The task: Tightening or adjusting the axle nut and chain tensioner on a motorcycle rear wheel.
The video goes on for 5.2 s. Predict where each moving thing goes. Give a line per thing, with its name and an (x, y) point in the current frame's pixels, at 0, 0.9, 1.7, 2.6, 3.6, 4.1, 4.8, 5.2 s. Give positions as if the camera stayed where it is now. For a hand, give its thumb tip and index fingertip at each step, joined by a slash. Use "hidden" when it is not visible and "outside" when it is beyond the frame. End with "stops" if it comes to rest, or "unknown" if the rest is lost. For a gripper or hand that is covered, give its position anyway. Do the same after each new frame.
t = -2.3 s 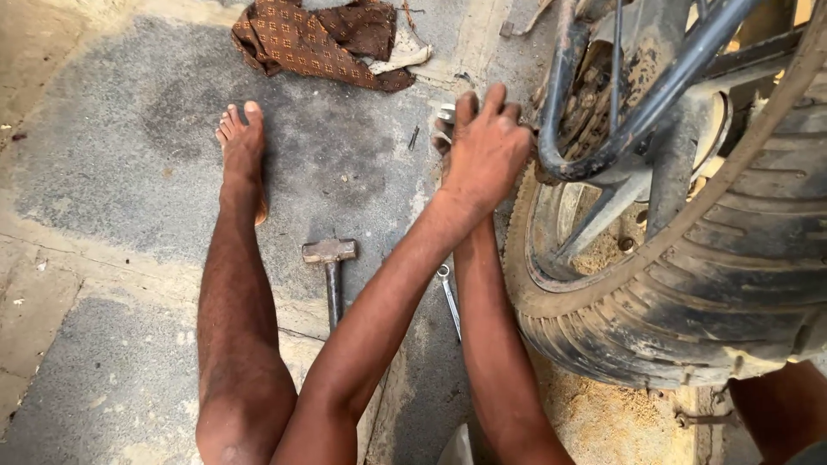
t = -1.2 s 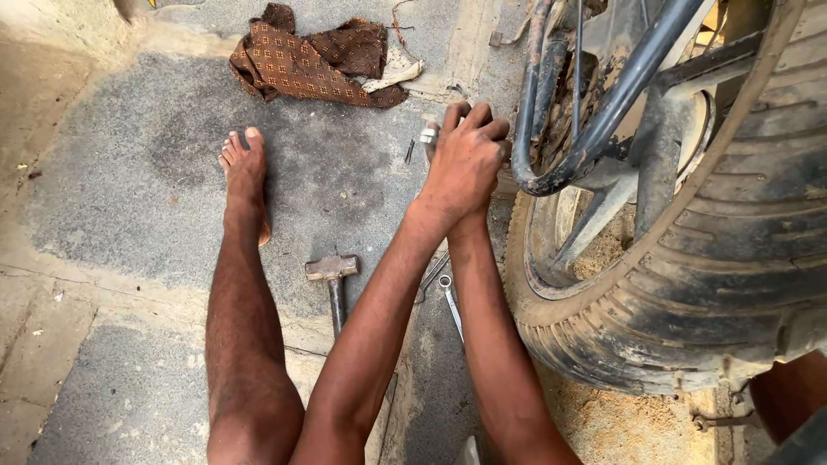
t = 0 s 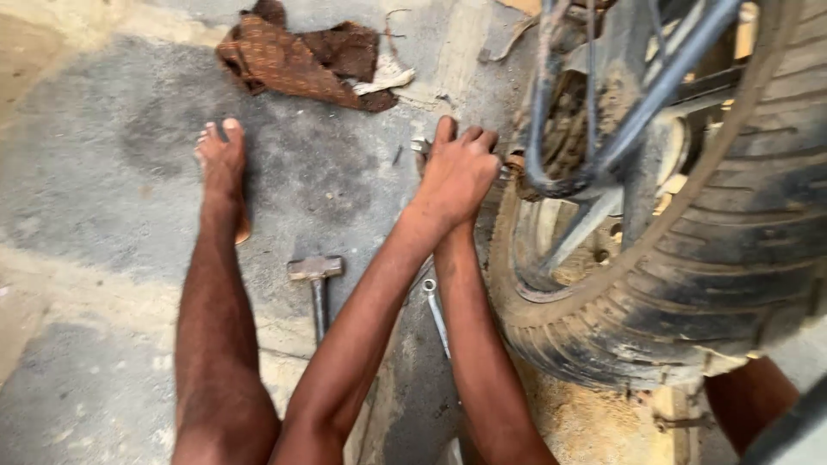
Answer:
silver open-ended spanner: (457, 155) (464, 157) (458, 188) (451, 137) (463, 184) (450, 170) (443, 144) (449, 146)
left hand: (487, 169)/(486, 171) (485, 161)/(484, 148) (459, 185)/(452, 173) (482, 150)/(484, 145) (480, 179)/(481, 177) (459, 171)/(454, 164) (470, 151)/(475, 141) (476, 173)/(475, 142)
right hand: (432, 161)/(430, 152) (465, 165)/(454, 150) (452, 191)/(448, 181) (451, 162)/(442, 143) (469, 182)/(473, 172) (457, 171)/(446, 163) (450, 165)/(446, 151) (439, 161)/(441, 148)

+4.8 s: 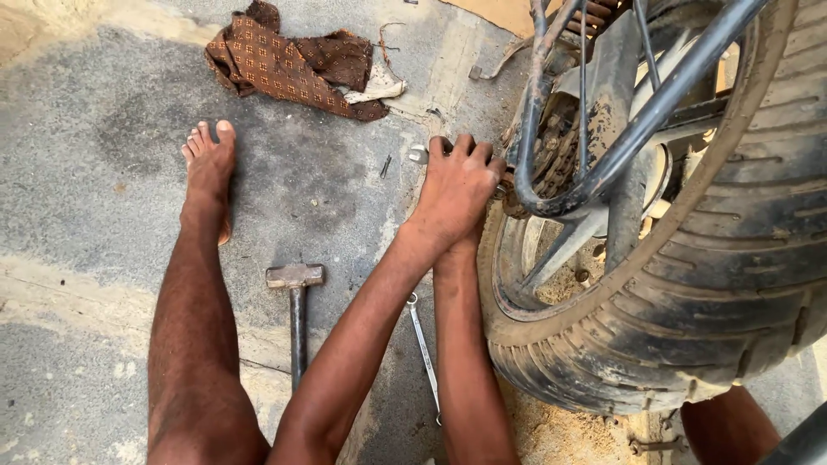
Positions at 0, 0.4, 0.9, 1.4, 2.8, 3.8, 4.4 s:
silver open-ended spanner: (455, 168) (460, 171) (454, 172) (468, 173) (476, 218) (513, 206) (515, 203)
left hand: (485, 179)/(491, 169) (489, 200)/(491, 170) (495, 190)/(487, 163) (449, 169)/(431, 157) (462, 228)/(467, 220) (527, 241)/(537, 253) (529, 246)/(521, 246)
right hand: (458, 188)/(454, 174) (448, 184)/(449, 171) (444, 184)/(443, 172) (466, 176)/(462, 165) (468, 215)/(465, 212) (493, 217)/(498, 207) (435, 323)/(438, 308)

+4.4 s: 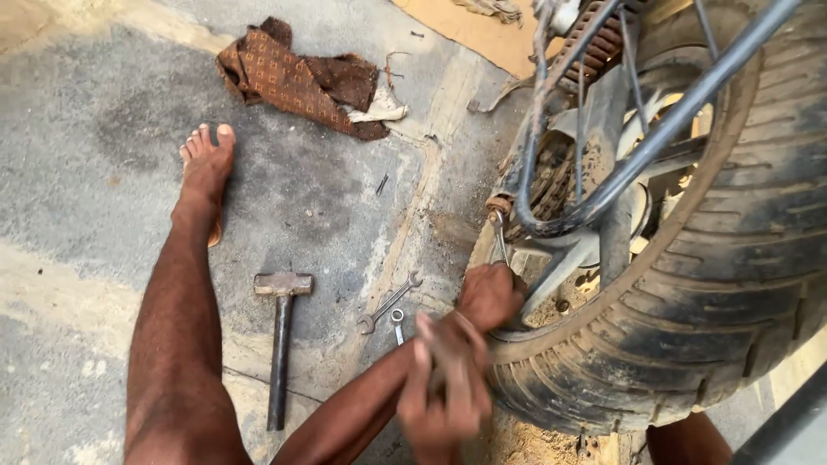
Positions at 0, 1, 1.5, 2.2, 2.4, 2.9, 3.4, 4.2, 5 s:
silver open-ended spanner: (501, 245) (507, 223) (494, 201) (474, 168) (437, 175) (434, 202) (436, 197) (386, 259) (423, 197)
left hand: (512, 286)/(505, 286) (521, 195)/(534, 203) (518, 205)/(495, 209) (469, 151)/(472, 171) (402, 147)/(428, 178) (389, 203)/(389, 174) (383, 189)/(396, 177) (360, 214)/(381, 226) (401, 195)/(397, 184)
right hand: (433, 342)/(436, 329) (509, 362)/(606, 446) (499, 363)/(592, 433) (493, 368)/(593, 435) (496, 363)/(594, 433) (506, 356)/(604, 433) (504, 358)/(598, 434) (455, 431)/(505, 442) (442, 207)/(426, 192)

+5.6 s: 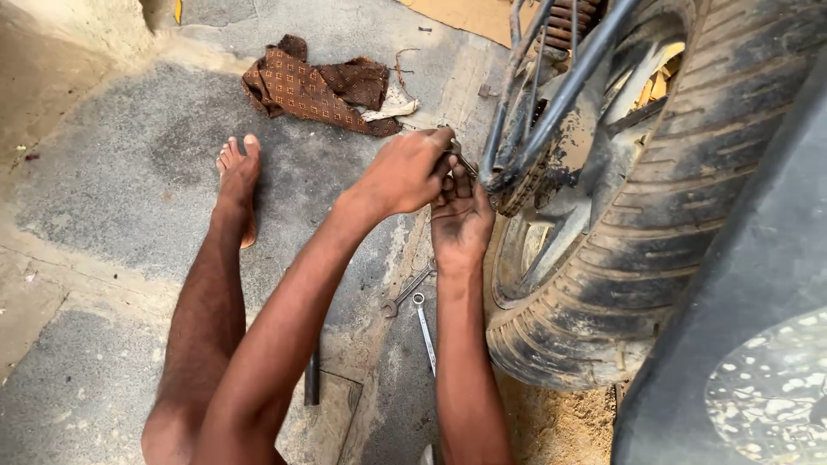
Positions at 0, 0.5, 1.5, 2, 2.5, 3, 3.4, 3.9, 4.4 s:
silver open-ended spanner: (460, 159) (462, 161) (465, 161) (468, 171) (470, 179) (490, 207) (498, 241) (518, 230) (516, 215)
left hand: (449, 158)/(439, 150) (440, 156)/(442, 146) (460, 137)/(446, 143) (460, 152)/(445, 154) (454, 160)/(442, 157) (460, 180)/(459, 183) (464, 215)/(485, 214) (504, 257)/(525, 251) (541, 247)/(532, 269)
right hand: (481, 177)/(465, 163) (483, 173)/(469, 163) (489, 177)/(468, 168) (491, 181)/(472, 173) (485, 183)/(468, 183) (477, 200)/(474, 195) (489, 234)/(499, 233) (483, 258)/(503, 253) (424, 345)/(421, 331)

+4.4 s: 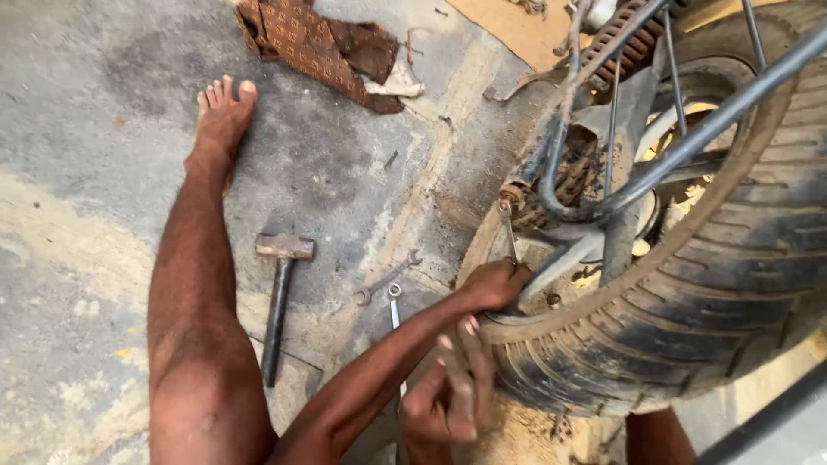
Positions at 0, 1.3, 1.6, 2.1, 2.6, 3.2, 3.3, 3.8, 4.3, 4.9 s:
silver open-ended spanner: (510, 236) (527, 205) (540, 217) (556, 224) (514, 169) (465, 174) (461, 176) (475, 217) (469, 234) (465, 227)
left hand: (531, 271)/(514, 289) (581, 218)/(574, 230) (594, 224)/(592, 236) (584, 231)/(544, 228) (525, 144)/(522, 152) (425, 136)/(434, 171) (419, 149)/(436, 181) (444, 227)/(467, 250) (446, 245)/(453, 225) (437, 247)/(451, 228)
right hand: (453, 357)/(453, 343) (505, 376)/(502, 373) (515, 379)/(507, 380) (529, 413)/(517, 411) (518, 400)/(508, 403) (522, 398)/(512, 397) (521, 389)/(508, 393) (513, 387)/(501, 390) (534, 413)/(528, 403) outside

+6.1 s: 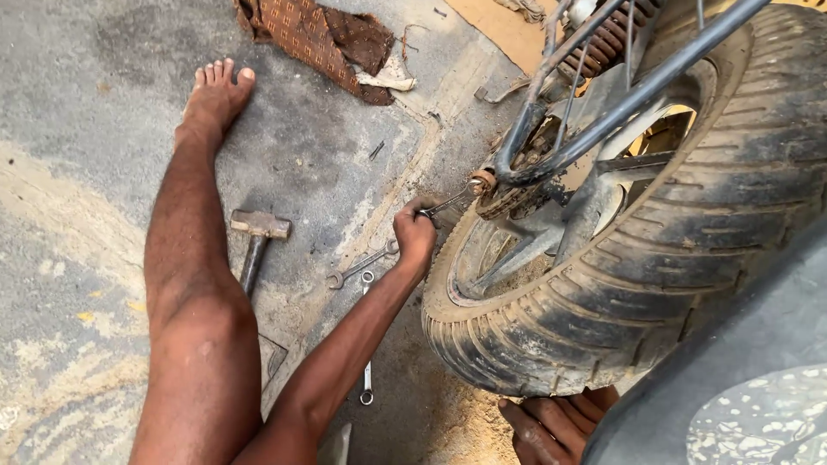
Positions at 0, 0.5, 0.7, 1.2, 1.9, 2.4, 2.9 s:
silver open-ended spanner: (447, 201) (448, 195) (450, 190) (426, 170) (471, 155) (480, 162) (483, 158)
left hand: (421, 222)/(435, 203) (433, 222)/(436, 196) (460, 199)/(444, 193) (445, 181)/(423, 172) (482, 147)/(483, 146) (491, 167)/(488, 157) (484, 190)/(490, 155)
right hand: (524, 434)/(510, 404) (520, 430)/(502, 406) (522, 429)/(502, 405) (522, 428)/(503, 404) (523, 461)/(506, 439) (533, 428)/(522, 411) (535, 419)/(524, 400)

